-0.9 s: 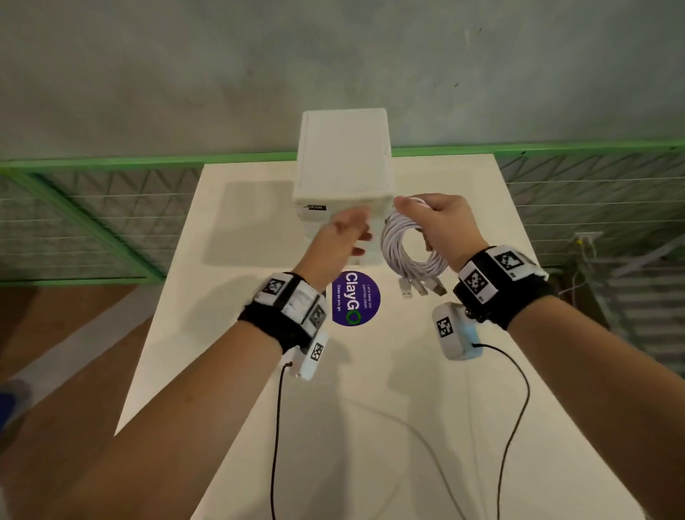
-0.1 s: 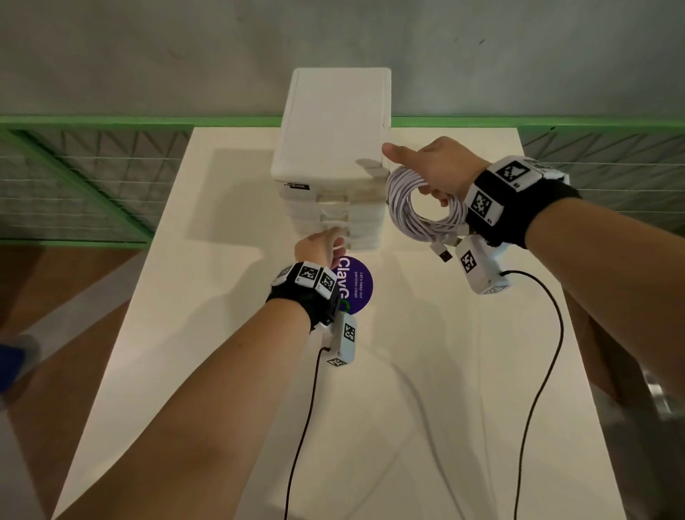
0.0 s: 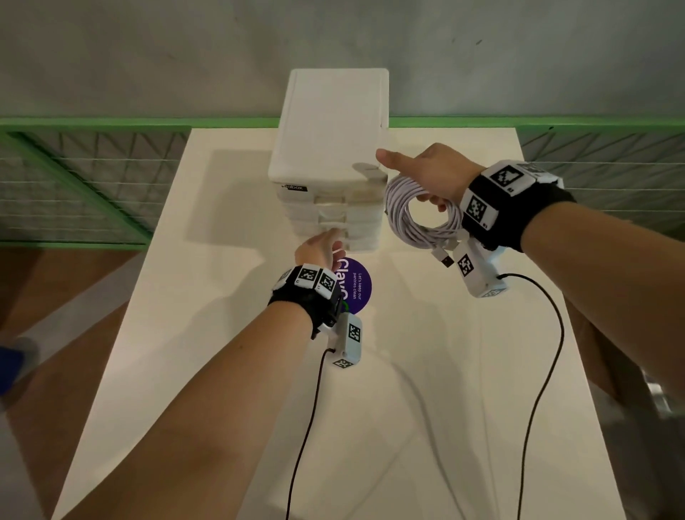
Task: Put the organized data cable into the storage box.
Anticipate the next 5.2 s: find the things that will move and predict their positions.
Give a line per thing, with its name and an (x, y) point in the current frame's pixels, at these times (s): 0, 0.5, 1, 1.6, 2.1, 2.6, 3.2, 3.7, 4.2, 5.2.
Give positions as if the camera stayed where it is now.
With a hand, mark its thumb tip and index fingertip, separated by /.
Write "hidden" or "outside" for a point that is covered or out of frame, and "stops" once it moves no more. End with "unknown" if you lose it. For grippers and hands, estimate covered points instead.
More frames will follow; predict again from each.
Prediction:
coiled white data cable: (422, 213) (406, 224) (389, 232) (377, 234) (374, 234) (343, 245) (335, 260) (336, 263) (325, 263) (328, 262)
translucent plastic drawer: (336, 239) (334, 240) (330, 264) (327, 276) stops
left hand: (344, 231)/(341, 240) (341, 252)/(340, 256) (336, 293)/(339, 299) (333, 309)/(337, 315) (331, 306)/(334, 320) (298, 274)/(300, 289) (326, 239)/(325, 231) (336, 244)/(320, 253) (309, 281)/(304, 259) (305, 277)/(313, 262)
right hand: (374, 148)/(418, 185) (369, 156)/(406, 199) (366, 157)/(395, 204) (368, 159)/(384, 209) (369, 161)/(383, 211) (386, 184)/(363, 237) (364, 234)/(351, 245) (359, 270)/(352, 255) (340, 270)/(343, 246) (319, 307)/(344, 239)

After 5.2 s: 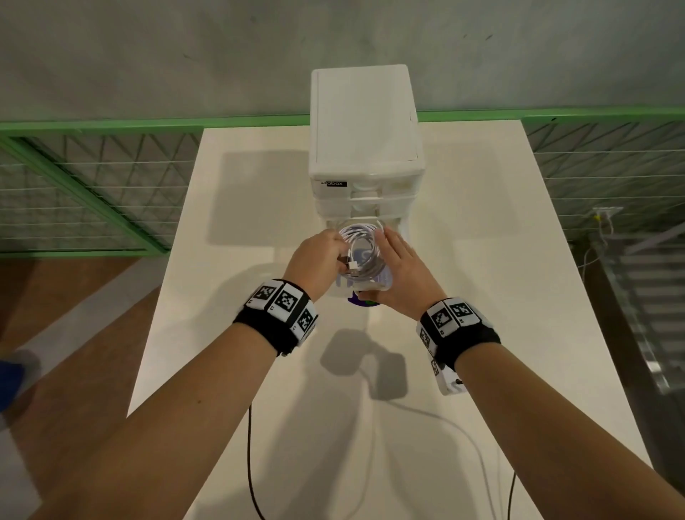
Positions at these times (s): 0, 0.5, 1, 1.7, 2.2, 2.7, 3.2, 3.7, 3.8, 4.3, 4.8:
coiled white data cable: (362, 251) (356, 250) (356, 246) (355, 233) (358, 228) (354, 230) (354, 230) (352, 228) (353, 225) hidden hidden
translucent plastic drawer: (365, 259) (364, 257) (364, 255) (363, 239) stops
left hand: (341, 266)/(346, 252) (316, 224)/(331, 222) (336, 156)/(307, 142) (334, 156)/(309, 143) (334, 156)/(309, 143) (332, 155)/(310, 144) (334, 155)/(311, 144) (333, 156)/(312, 145) (333, 156)/(314, 146) (333, 156)/(309, 143) (338, 157)/(318, 145)
right hand: (356, 295)/(376, 228) (360, 290)/(367, 249) (366, 286)/(373, 251) (368, 267)/(371, 248) (360, 273)/(324, 232) (375, 267)/(356, 242) (382, 262)/(365, 240) (384, 249)/(367, 234) (374, 238)/(376, 229) (370, 224)/(405, 210) (371, 230)/(403, 214)

